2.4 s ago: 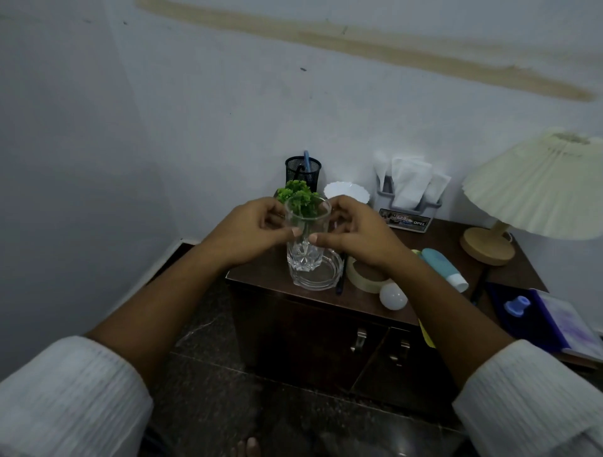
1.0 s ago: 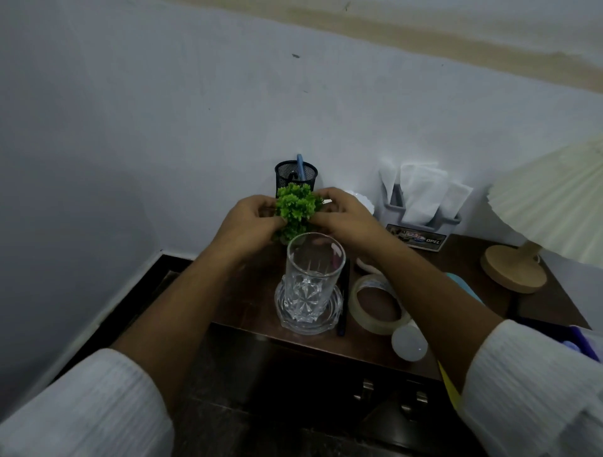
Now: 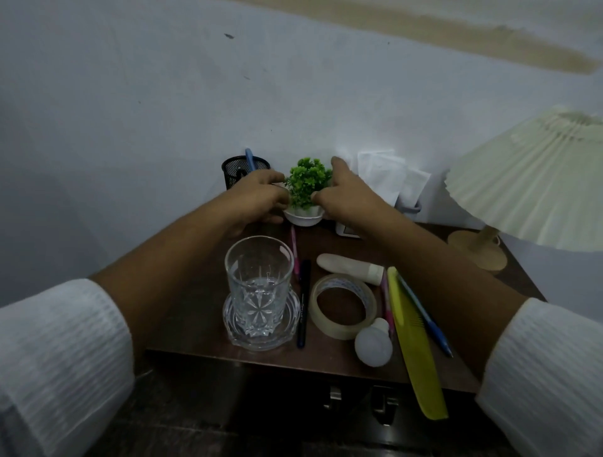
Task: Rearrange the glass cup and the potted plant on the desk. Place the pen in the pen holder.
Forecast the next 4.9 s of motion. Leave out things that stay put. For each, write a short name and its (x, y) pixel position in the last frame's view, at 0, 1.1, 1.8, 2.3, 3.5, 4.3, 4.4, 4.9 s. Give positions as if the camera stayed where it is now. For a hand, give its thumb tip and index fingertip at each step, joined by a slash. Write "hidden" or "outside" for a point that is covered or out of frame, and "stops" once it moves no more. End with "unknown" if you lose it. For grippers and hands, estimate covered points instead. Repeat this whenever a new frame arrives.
pink pen: (295, 251) (287, 203) (270, 213) (255, 217) (234, 184) (231, 157) (235, 163) (235, 165)
dark pen with blue end: (303, 303) (303, 303) hidden hidden (284, 173) (264, 153) (259, 163) hidden
left hand: (286, 199)/(286, 179) (283, 179)/(281, 189) (267, 196)/(268, 200) (252, 208)/(257, 207) (228, 168)/(234, 163) (220, 132)/(225, 128) (224, 144)/(226, 135) (234, 124)/(240, 116)
right hand: (318, 195)/(322, 174) (292, 203)/(297, 208) (290, 260)/(299, 251) (284, 247)/(297, 241) (288, 172)/(291, 162) (270, 131)/(264, 128) (278, 138)/(267, 125) (340, 159)/(325, 149)

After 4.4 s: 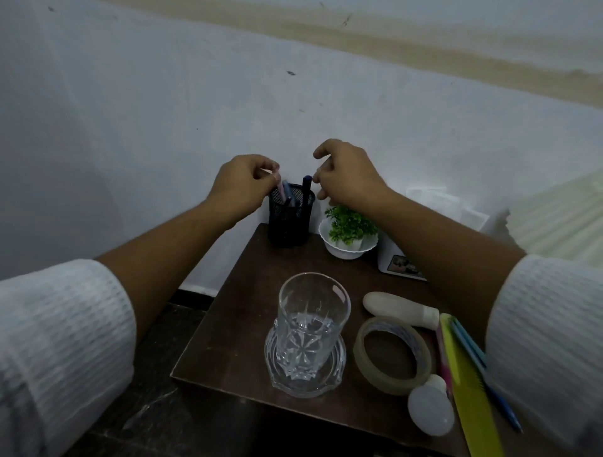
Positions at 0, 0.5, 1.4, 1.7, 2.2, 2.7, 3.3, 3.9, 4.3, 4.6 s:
blue pen: (486, 376) (486, 376) (496, 364) (497, 366) (489, 337) (445, 295) (461, 296) (435, 248) (287, 143) (275, 166)
pink pen: (443, 358) (443, 358) (443, 358) (443, 358) (443, 358) (439, 353) (487, 314) (474, 260) (351, 157) (313, 166)
left hand: (275, 173)/(276, 164) (300, 159)/(305, 151) (487, 342)/(494, 341) (471, 336)/(478, 339) (486, 322)/(473, 338) (445, 286)/(443, 299) (459, 294)/(461, 293) (423, 234)/(423, 147) (271, 102)/(279, 94) (263, 122)/(268, 117)
right hand: (328, 170)/(318, 157) (402, 198)/(386, 187) (501, 383)/(505, 374) (490, 370)/(492, 357) (492, 338)/(488, 354) (436, 344)/(460, 347) (501, 313)/(492, 324) (475, 263)/(507, 185) (364, 139)/(371, 111) (326, 145)/(325, 133)

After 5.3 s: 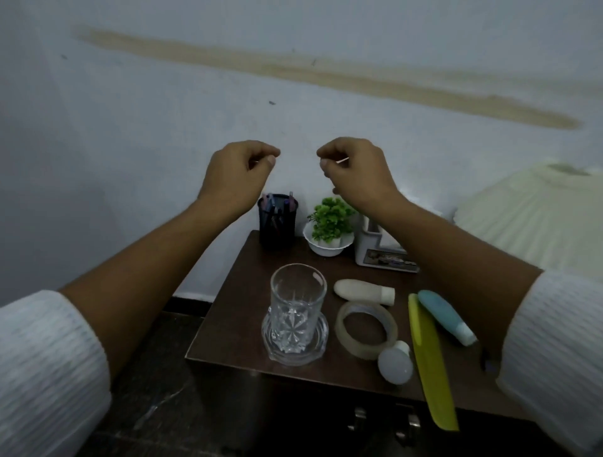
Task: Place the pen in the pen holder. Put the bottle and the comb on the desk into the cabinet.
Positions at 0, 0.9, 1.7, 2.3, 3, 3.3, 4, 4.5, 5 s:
clear drinking glass: (297, 309) (297, 309) (297, 309) (297, 309) (297, 309) (297, 309) (297, 309) (282, 298) (260, 263)
clear glass coaster: (295, 338) (295, 338) (295, 338) (295, 338) (295, 338) (295, 338) (295, 338) (280, 327) (261, 289)
black pen: hidden outside (584, 363) (415, 229) (261, 173) (263, 202) hidden hidden hidden
left hand: (273, 154)/(282, 150) (492, 335)/(497, 337) (465, 309)/(466, 313) (373, 230)/(377, 215) (230, 179)/(242, 191) (235, 181)/(246, 191) (260, 275)/(261, 285) (251, 310)/(260, 318) (232, 285)/(230, 290)
right hand: (331, 161)/(323, 155) (516, 353)/(514, 355) (509, 342)/(513, 334) (391, 200)/(388, 192) (288, 158)/(284, 153) (283, 191)/(280, 195) (342, 280)/(331, 280) (320, 329)/(316, 308) (279, 312)/(280, 289)

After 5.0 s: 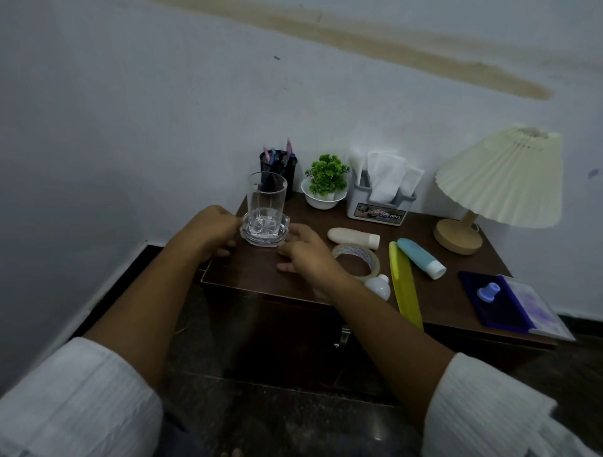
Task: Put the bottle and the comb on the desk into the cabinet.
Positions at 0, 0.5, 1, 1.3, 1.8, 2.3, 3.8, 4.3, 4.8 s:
roll of tape: (356, 263) (356, 263) (354, 262) (320, 244) (308, 239) stops
white light bulb: (378, 287) (378, 287) (380, 281) (377, 269) (372, 268) (372, 268) (374, 266) (369, 264) (364, 261)
beige squeeze bottle: (353, 238) (353, 238) (353, 238) (353, 238) (361, 239) (367, 228) (352, 219) stops
light blue squeeze bottle: (421, 257) (421, 257) (421, 257) (421, 257) (413, 250) (415, 231) (379, 226) stops
yellow comb: (405, 285) (405, 285) (405, 285) (405, 285) (405, 285) (405, 285) (404, 282) (398, 271) (397, 265)
left hand: (240, 223)/(238, 229) (333, 249)/(329, 250) (351, 276)/(334, 262) (324, 256)/(307, 252) (349, 242)/(359, 226) (354, 232)/(361, 220) (387, 277)/(387, 253) (380, 265)/(389, 248) (499, 286)/(494, 261)
right hand: (282, 246)/(282, 229) (376, 266)/(381, 264) (377, 270)/(380, 269) (377, 260)/(383, 260) (417, 248)/(421, 244) (415, 244)/(422, 231) (405, 310)/(406, 298) (405, 303)/(408, 275) (572, 298)/(570, 289)

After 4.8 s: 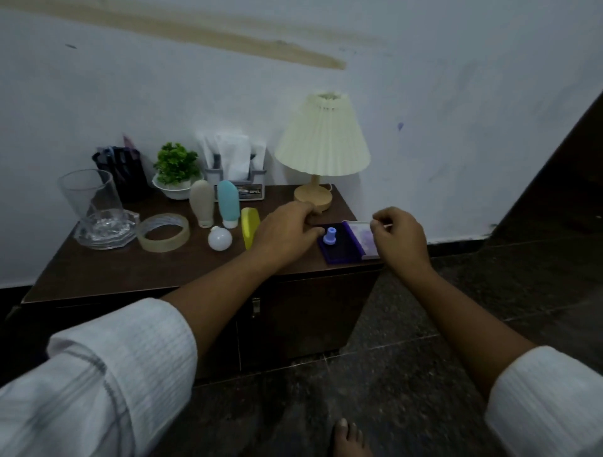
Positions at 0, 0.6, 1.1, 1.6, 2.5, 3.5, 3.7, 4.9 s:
small blue stamp: (330, 236) (330, 233) (304, 237) stops
ink pad case with lid: (352, 241) (354, 241) (334, 235) (333, 237) (338, 240) stops
dark wooden cabinet door: (209, 344) (209, 344) (209, 344) (209, 344) (209, 344) (142, 389) (121, 414) outside
left hand: (322, 228)/(318, 209) (333, 231)/(334, 225) (308, 241)/(307, 233) (309, 243)/(306, 226) (201, 321)/(195, 315) (152, 385)/(169, 404) (122, 417)/(129, 425) outside
right hand: (375, 223)/(377, 217) (389, 236)/(393, 233) (331, 254)/(330, 247) (330, 258)/(331, 246) (234, 325)/(232, 314) (181, 373)/(185, 378) (152, 409)/(151, 411) (20, 454)/(4, 438)

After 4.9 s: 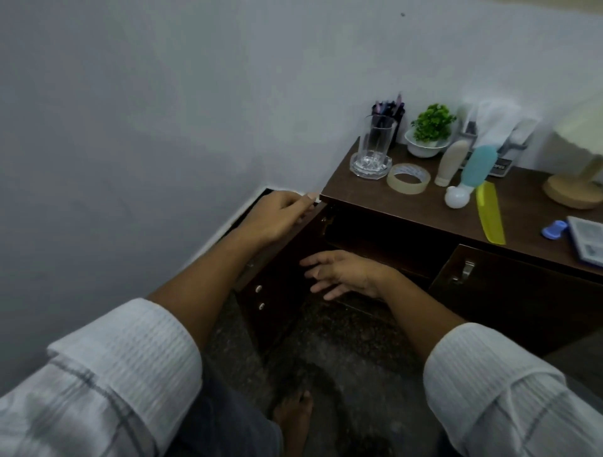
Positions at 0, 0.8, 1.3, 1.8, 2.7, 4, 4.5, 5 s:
small blue stamp: (554, 229) (554, 229) (554, 229) (554, 229) (554, 229) (498, 296) (497, 289) (498, 288)
ink pad case with lid: (588, 240) (588, 240) (588, 240) (588, 240) (588, 240) (540, 314) (526, 297) (534, 298)
dark wooden cabinet door: (283, 281) (359, 251) (359, 251) (359, 251) (359, 251) (359, 251) hidden hidden
dark wooden cabinet door: (518, 306) (526, 305) (521, 333) (592, 410) outside stops
left hand: (312, 190)/(314, 212) (454, 250)/(465, 248) (465, 284)/(481, 298) (572, 390)/(592, 412) outside (503, 296)/(500, 294) (501, 290)/(499, 289) (502, 289)/(500, 283)
right hand: (314, 274)/(303, 263) (477, 276)/(479, 266) (534, 315)/(513, 319) outside outside (525, 326)/(564, 330) (517, 309)/(549, 305) (512, 329)/(530, 312)

